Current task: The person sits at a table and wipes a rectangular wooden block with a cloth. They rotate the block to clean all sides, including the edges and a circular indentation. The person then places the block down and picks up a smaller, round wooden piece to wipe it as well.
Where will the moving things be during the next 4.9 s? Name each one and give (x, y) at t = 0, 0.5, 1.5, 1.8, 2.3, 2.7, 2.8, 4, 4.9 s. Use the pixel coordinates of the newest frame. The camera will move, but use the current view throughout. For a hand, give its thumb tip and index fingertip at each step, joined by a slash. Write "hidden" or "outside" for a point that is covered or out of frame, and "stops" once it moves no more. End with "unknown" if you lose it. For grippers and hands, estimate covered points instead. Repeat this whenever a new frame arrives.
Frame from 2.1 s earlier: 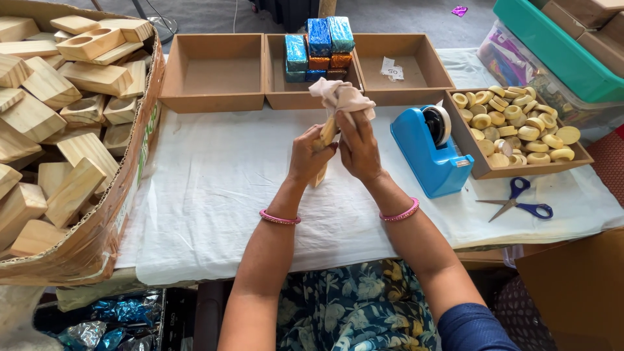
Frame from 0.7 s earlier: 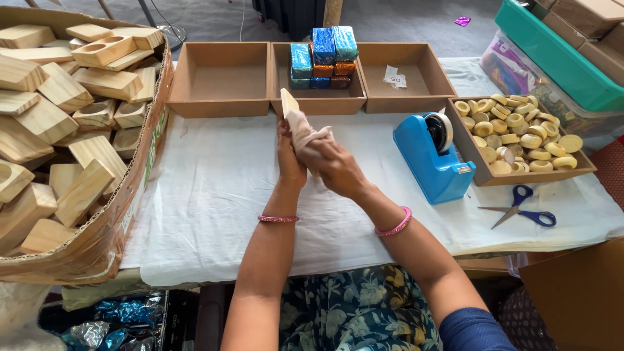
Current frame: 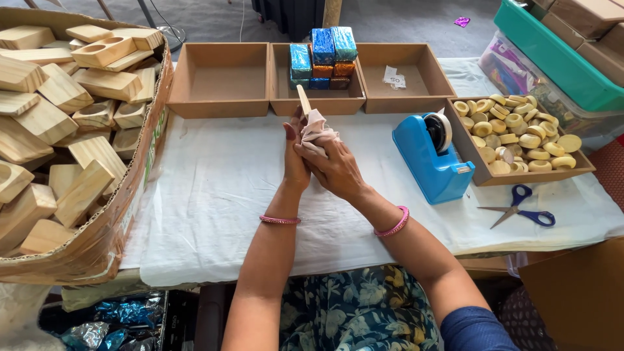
wooden block with swivel lid: (306, 113) (307, 117) (319, 142) (322, 125) (310, 124) (303, 122) (300, 122) (277, 136) (327, 140)
pale pink cloth: (317, 132) (321, 135) (329, 142) (337, 160) (334, 159) (328, 168) (327, 168) (325, 172) (326, 138)
left hand: (283, 125)/(303, 107) (288, 129)/(306, 110) (305, 126)/(313, 124) (327, 134)/(317, 125) (318, 131)/(309, 122) (304, 128)/(299, 116) (300, 126)/(297, 116) (267, 124)/(273, 119) (306, 133)/(330, 133)
right hand: (306, 162)/(297, 146) (324, 159)/(324, 151) (325, 153)/(318, 142) (327, 147)/(328, 139) (332, 150)/(333, 142) (321, 165)/(315, 149) (322, 165)/(313, 150) (318, 169)/(320, 158) (316, 170)/(307, 151)

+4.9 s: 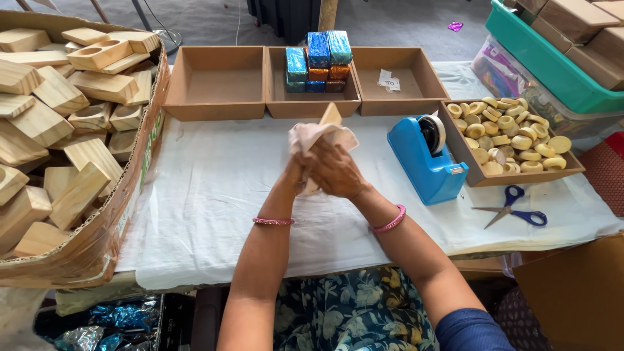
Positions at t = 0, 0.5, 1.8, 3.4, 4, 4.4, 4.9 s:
wooden block with swivel lid: (322, 141) (324, 170) (308, 117) (342, 157) (356, 155) (356, 155) (321, 158)
pale pink cloth: (320, 139) (358, 116) (305, 140) (314, 157) (298, 173) (354, 134) (347, 144)
left hand: (301, 134)/(325, 135) (338, 163)/(321, 164) (304, 136)/(325, 138) unknown
right hand: (310, 171)/(301, 152) (347, 128)/(349, 113) (304, 169)/(297, 152) (307, 176)/(313, 144) (299, 198)/(286, 184) (345, 145)/(350, 130) (341, 158)/(343, 147)

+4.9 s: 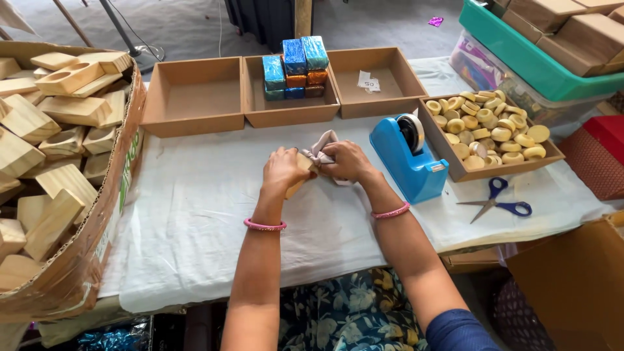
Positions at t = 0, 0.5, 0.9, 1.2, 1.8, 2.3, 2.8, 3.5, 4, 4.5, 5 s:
wooden block with swivel lid: (301, 168) (275, 141) (293, 147) (290, 146) (282, 153) (293, 155) (298, 147) (296, 146) (296, 149) (290, 145) (277, 143)
pale pink cloth: (326, 152) (303, 139) (318, 161) (315, 139) (312, 165) (306, 145) (327, 145) (312, 175) (315, 172) (306, 172) (314, 178)
left hand: (315, 171)/(295, 152) (270, 138)/(283, 131) (287, 142)/(297, 136) (286, 143)/(295, 142) (267, 135)/(282, 130) (292, 142)/(302, 132) (277, 134)/(296, 133) (285, 139)/(291, 132) (286, 141)/(293, 131) (281, 139)/(294, 136) (259, 139)/(283, 133)
right hand: (320, 166)/(323, 155) (308, 165)/(298, 144) (310, 166)/(302, 149) (312, 163)/(301, 144) (303, 168)/(302, 160) (296, 168)/(303, 135) (314, 161)/(308, 150) (307, 167)/(307, 148) (305, 163)/(307, 154) (309, 168)/(305, 162) (309, 173)/(302, 166)

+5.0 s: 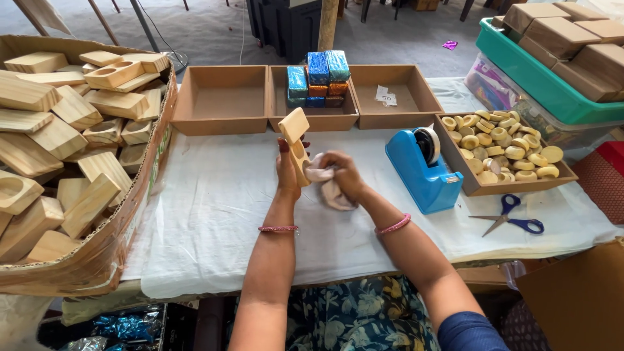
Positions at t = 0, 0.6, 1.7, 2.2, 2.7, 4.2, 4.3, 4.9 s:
wooden block with swivel lid: (297, 146) (301, 150) (318, 157) (317, 167) (322, 160) (322, 169) (326, 165) (323, 170)
pale pink cloth: (330, 181) (329, 157) (345, 140) (345, 144) (354, 138) (348, 142) (350, 139) (359, 144)
left hand: (281, 141)/(302, 137) (271, 141)/(299, 137) (312, 149)/(322, 141) (312, 151)/(324, 144) (315, 152)/(327, 143) (327, 156)/(331, 147) (330, 158)/(334, 148) (325, 153)/(331, 146)
right hand: (325, 176)/(319, 169) (328, 170)/(319, 166) (323, 162)/(338, 128) (315, 172)/(330, 135) (322, 164)/(338, 130) (341, 154)/(335, 134) (349, 148)/(343, 128) (343, 153)/(341, 130)

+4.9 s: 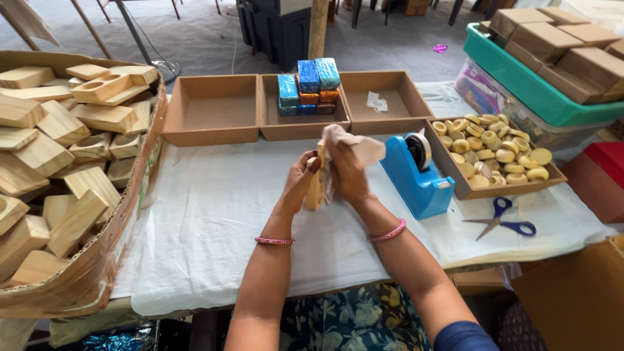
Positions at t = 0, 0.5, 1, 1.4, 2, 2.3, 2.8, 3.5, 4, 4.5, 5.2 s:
wooden block with swivel lid: (316, 175) (317, 176) (312, 166) (317, 167) (311, 167) (312, 165) (317, 169) (307, 157) (310, 152) (292, 151) (262, 154)
pale pink cloth: (351, 149) (345, 146) (341, 148) (340, 150) (339, 154) (341, 147) (343, 145) (327, 173) (326, 177) (328, 191) (314, 180)
left hand: (318, 159)/(323, 152) (311, 156)/(322, 150) (298, 152)/(311, 146) (305, 153)/(317, 147) (299, 152)/(312, 148) (297, 152)/(312, 147) (308, 154)/(322, 151) (299, 151)/(306, 144) (307, 155)/(313, 147) (283, 149)/(291, 139) (244, 155)/(261, 145)
right hand: (335, 159)/(333, 137) (328, 166)/(323, 142) (323, 172)/(318, 147) (326, 168)/(321, 152) (325, 159)/(325, 139) (325, 162)/(323, 140) (331, 158)/(330, 134) (309, 172)/(306, 162) (317, 167)/(318, 163) (308, 183)/(306, 176) (308, 190)/(305, 187)

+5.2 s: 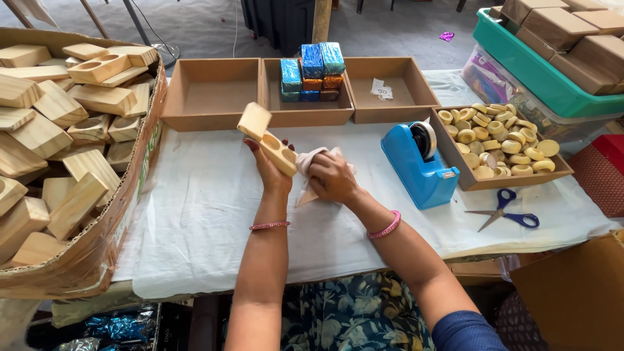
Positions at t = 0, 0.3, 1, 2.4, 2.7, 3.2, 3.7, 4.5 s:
wooden block with swivel lid: (267, 140) (309, 133) (324, 137) (298, 139) (314, 130) (319, 144) (288, 141) (308, 139)
pale pink cloth: (320, 169) (324, 158) (337, 154) (318, 183) (323, 159) (331, 140) (329, 144) (334, 152)
left hand: (249, 142)/(266, 131) (289, 134)/(302, 133) (317, 141)/(327, 141) (291, 137)/(307, 137) (293, 135)/(316, 135) (299, 134)/(322, 129) (253, 140)/(282, 126) (306, 140)/(289, 120)
right hand: (313, 178)/(310, 175) (321, 153)/(319, 137) (338, 140)/(333, 125) (312, 162)/(305, 150) (309, 162)/(325, 131) (313, 166)/(319, 132) (324, 165)/(312, 148) (346, 149)/(340, 131)

